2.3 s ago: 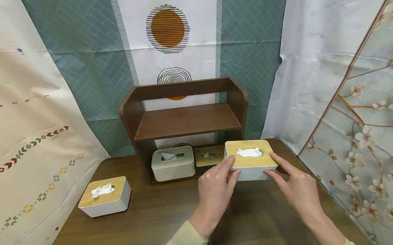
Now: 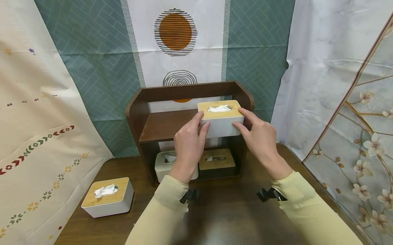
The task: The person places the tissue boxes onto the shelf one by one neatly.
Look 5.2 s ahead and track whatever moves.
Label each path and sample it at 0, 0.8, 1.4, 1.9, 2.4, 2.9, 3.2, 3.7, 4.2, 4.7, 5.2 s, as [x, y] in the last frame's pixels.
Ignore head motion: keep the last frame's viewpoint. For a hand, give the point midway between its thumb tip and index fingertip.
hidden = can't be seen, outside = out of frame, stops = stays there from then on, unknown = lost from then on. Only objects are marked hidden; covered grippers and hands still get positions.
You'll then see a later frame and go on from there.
left hand: [204, 117] [201, 119] [199, 129] [202, 130] [202, 130] [197, 134] [192, 143] [173, 158] [150, 168] [125, 176] [105, 182]
right hand: [235, 116] [238, 115] [239, 126] [237, 126] [236, 127] [237, 136] [226, 147] [197, 163] [173, 175] [158, 180] [146, 184]

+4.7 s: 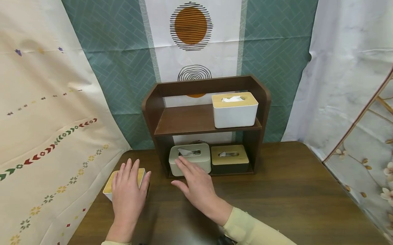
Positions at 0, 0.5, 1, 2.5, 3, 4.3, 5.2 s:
white tissue box with bamboo lid: [125, 185] [125, 185] [125, 185] [128, 185] [134, 189] [143, 192] [146, 191]
left hand: [141, 168] [123, 172] [108, 176] [107, 184] [113, 185] [125, 192] [131, 193]
right hand: [172, 172] [160, 176] [152, 181] [136, 198] [142, 200] [152, 197] [156, 193]

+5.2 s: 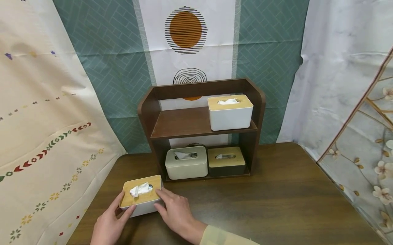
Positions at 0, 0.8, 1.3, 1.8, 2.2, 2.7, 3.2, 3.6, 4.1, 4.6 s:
white tissue box with bamboo lid: [142, 195] [150, 189] [157, 183] [165, 172] [170, 157] [176, 137] [178, 125] [179, 122] stops
left hand: [127, 198] [133, 193] [139, 188] [147, 177] [151, 163] [157, 141] [160, 126] [162, 121] [162, 121] [159, 135]
right hand: [153, 198] [162, 190] [170, 184] [180, 174] [186, 160] [193, 140] [193, 125] [191, 119] [193, 118] [197, 133]

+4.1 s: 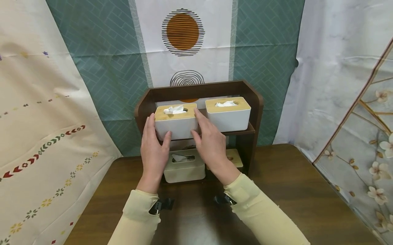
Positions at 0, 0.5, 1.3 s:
left hand: [159, 123] [157, 138] [161, 134]
right hand: [191, 120] [195, 135] [195, 132]

